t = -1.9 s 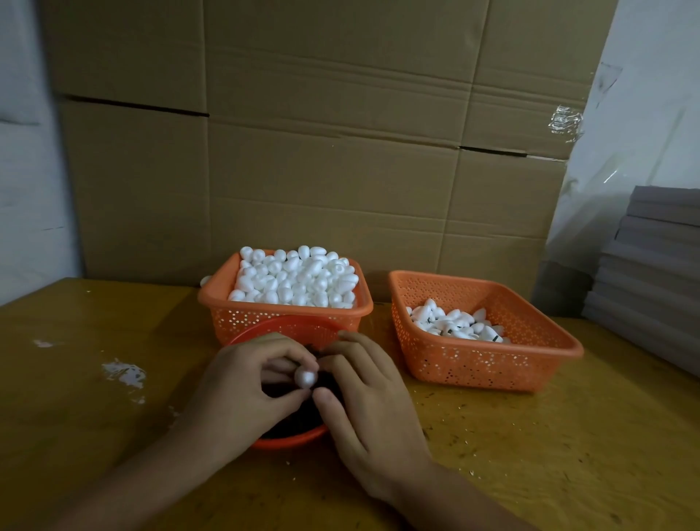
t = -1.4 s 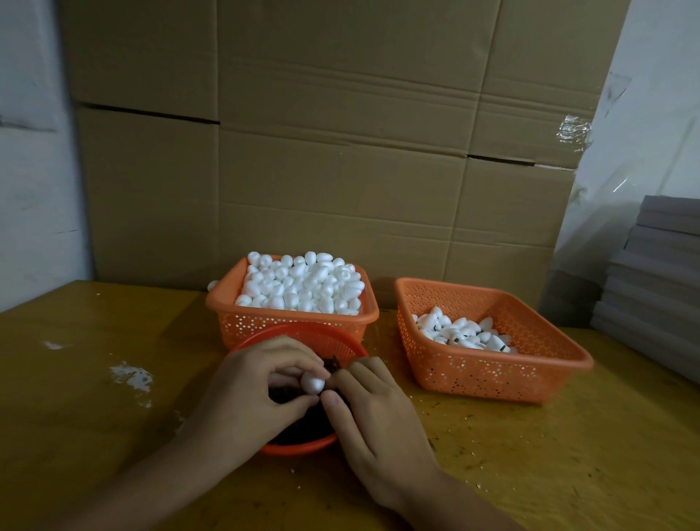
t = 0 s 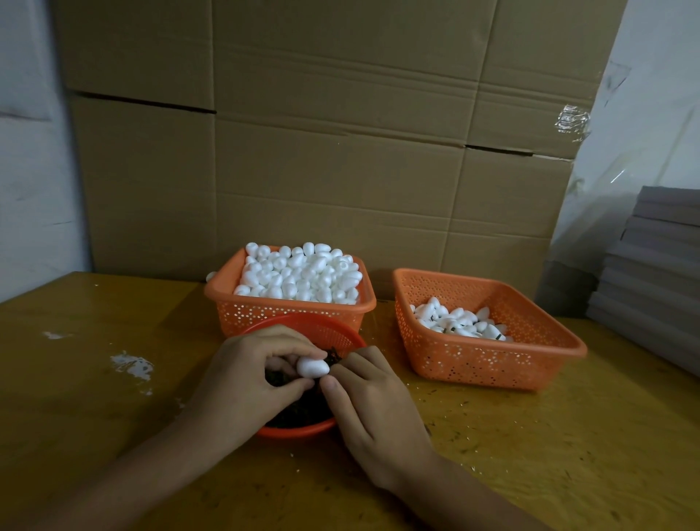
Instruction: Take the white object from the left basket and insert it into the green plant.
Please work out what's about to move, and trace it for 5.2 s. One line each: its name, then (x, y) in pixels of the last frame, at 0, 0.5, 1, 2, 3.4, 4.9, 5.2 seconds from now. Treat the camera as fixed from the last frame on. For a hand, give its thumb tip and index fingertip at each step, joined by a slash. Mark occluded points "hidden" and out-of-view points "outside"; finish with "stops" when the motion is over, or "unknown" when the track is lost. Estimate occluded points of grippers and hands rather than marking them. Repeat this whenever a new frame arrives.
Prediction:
white foam egg: (313, 368) (314, 370) (315, 364) (312, 364) (310, 347) (316, 363) (327, 351)
left hand: (314, 382)/(326, 355) (325, 382)/(328, 352) (318, 377)/(339, 349) (320, 378)/(326, 352) (315, 359)/(315, 334) (314, 382)/(320, 344) (312, 377)/(328, 327)
right hand: (325, 370)/(323, 396) (327, 369)/(322, 396) (329, 370)/(327, 399) (323, 391)/(320, 389) (338, 371)/(353, 363) (333, 374)/(339, 369) (337, 369)/(342, 368)

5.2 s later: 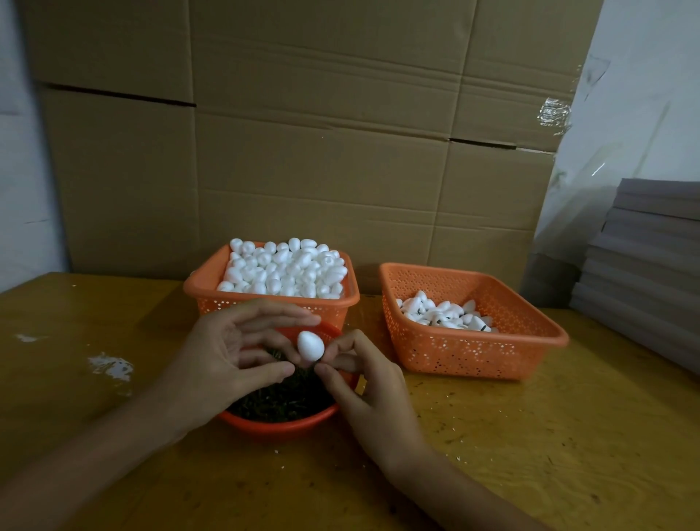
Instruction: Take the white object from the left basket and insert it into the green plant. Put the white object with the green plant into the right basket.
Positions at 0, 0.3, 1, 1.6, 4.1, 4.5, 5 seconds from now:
white foam egg: (311, 346) (377, 299) hidden hidden hidden hidden hidden
left hand: (296, 372)/(310, 321) (307, 380)/(315, 367) (306, 385)/(313, 397) (279, 365)/(314, 353) (280, 280)/(260, 298) (271, 294)/(266, 306) (275, 294)/(266, 305)
right hand: (321, 364)/(326, 362) (381, 325)/(382, 324) (442, 314)/(443, 316) (283, 406)/(289, 410) (259, 429)/(284, 406) stops

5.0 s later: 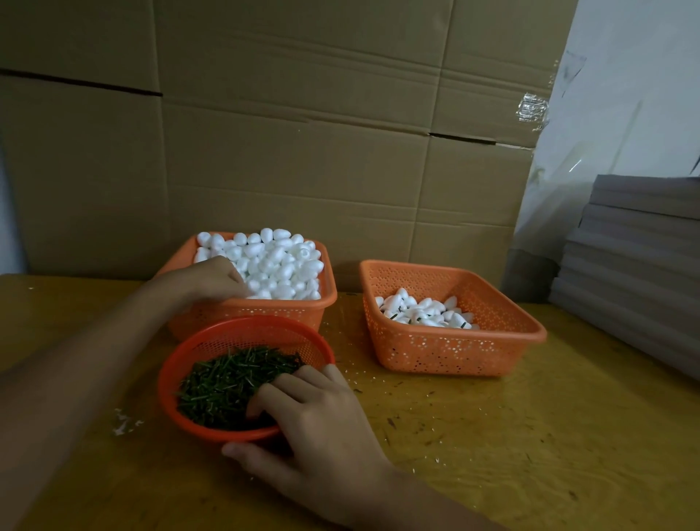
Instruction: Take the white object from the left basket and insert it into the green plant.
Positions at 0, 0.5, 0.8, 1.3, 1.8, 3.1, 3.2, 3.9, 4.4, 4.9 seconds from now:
white foam egg: hidden (213, 258) (224, 323) (233, 342) (245, 358) (243, 344) (246, 344) (242, 351) (245, 356) (241, 357)
left hand: (248, 295)/(239, 306) (217, 211)/(228, 252) (227, 294)/(255, 308) (249, 363)/(245, 313) (263, 387)/(253, 335) (249, 374)/(243, 329) (251, 373)/(249, 326) (248, 381)/(236, 344) (247, 388)/(244, 352) (239, 380)/(252, 352)
right hand: (223, 441)/(253, 414) (219, 442)/(250, 415) (250, 404)/(256, 417) (247, 413)/(236, 401) (253, 391)/(254, 396) (236, 393)/(262, 406) (256, 373)/(271, 397) (290, 360)/(272, 346) (297, 349)/(292, 360) (292, 354)/(280, 352)

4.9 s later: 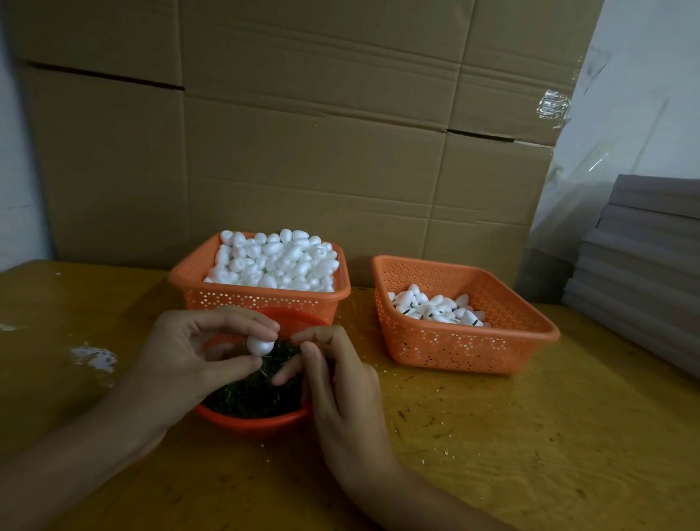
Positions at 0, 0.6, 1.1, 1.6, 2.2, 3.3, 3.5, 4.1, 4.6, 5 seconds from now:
white foam egg: (260, 344) (259, 341) (260, 338) (262, 335) (270, 344) (264, 338) (270, 345) (269, 347) (270, 348) (277, 355)
left hand: (258, 366)/(271, 340) (265, 366)/(275, 336) (268, 364)/(272, 323) (273, 362)/(274, 314) (270, 366)/(249, 350) (267, 361)/(271, 327) (275, 365)/(278, 328) (269, 373)/(279, 332) (271, 377)/(280, 321) (275, 380)/(284, 337)
right hand: (309, 343)/(298, 340) (306, 344)/(280, 347) (305, 349)/(291, 335) (304, 345)/(300, 359) (299, 346)/(305, 361) (301, 349)/(300, 351) (297, 350)/(298, 355) (293, 360)/(293, 358) (284, 364)/(303, 367) (284, 371)/(300, 368)

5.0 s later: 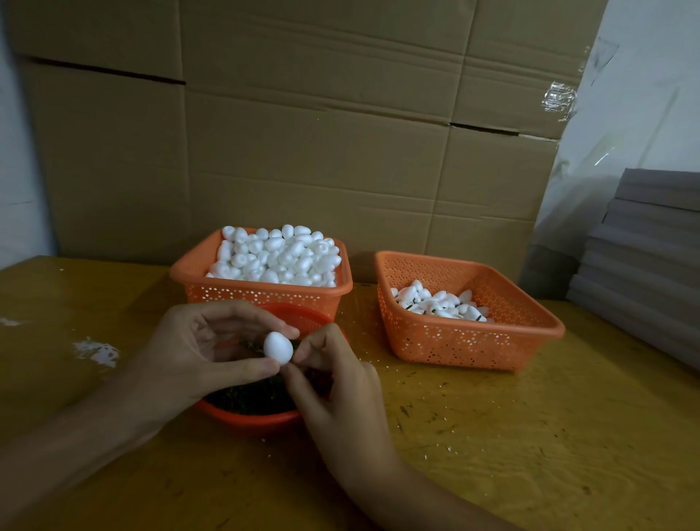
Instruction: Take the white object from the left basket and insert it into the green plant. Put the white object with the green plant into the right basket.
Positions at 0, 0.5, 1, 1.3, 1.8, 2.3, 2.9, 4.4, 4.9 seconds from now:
white foam egg: (278, 348) (279, 351) (279, 350) (280, 351) (282, 356) (283, 353) (286, 357) (430, 219) hidden
left hand: (276, 373)/(285, 330) (278, 373)/(285, 333) (279, 371)/(282, 334) (278, 374)/(285, 337) (280, 377)/(285, 341) (287, 379)/(287, 343) (290, 382)/(295, 347) unknown
right hand: (285, 364)/(301, 362) (283, 367)/(299, 358) (282, 366)/(299, 356) (284, 368)/(299, 355) (283, 370)/(302, 355) (282, 368)/(301, 353) (284, 374)/(300, 354) (418, 244)/(440, 232) (321, 312)/(325, 313)

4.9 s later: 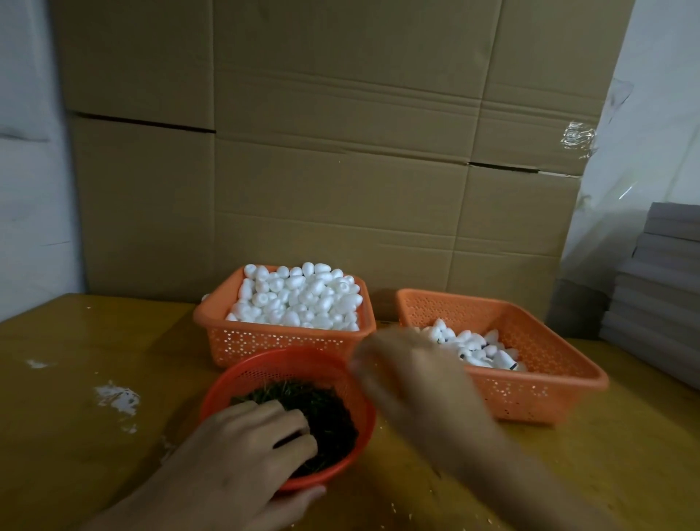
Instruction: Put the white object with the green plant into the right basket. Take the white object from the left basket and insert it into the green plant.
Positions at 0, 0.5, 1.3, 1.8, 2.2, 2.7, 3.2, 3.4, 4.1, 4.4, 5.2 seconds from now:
white foam egg: hidden hidden hidden (290, 283) (306, 343) (285, 368) (294, 375) (293, 375) (297, 374) (296, 376) (298, 382)
right hand: (349, 366)/(351, 364) (310, 414)/(319, 442) (307, 427)/(319, 449) (312, 425)/(321, 448) (314, 425)/(320, 450) (306, 427)/(309, 445) (303, 445)/(295, 443) (304, 439)/(294, 440) (306, 447)/(296, 451) (310, 458)/(296, 457) (320, 501)/(309, 464)

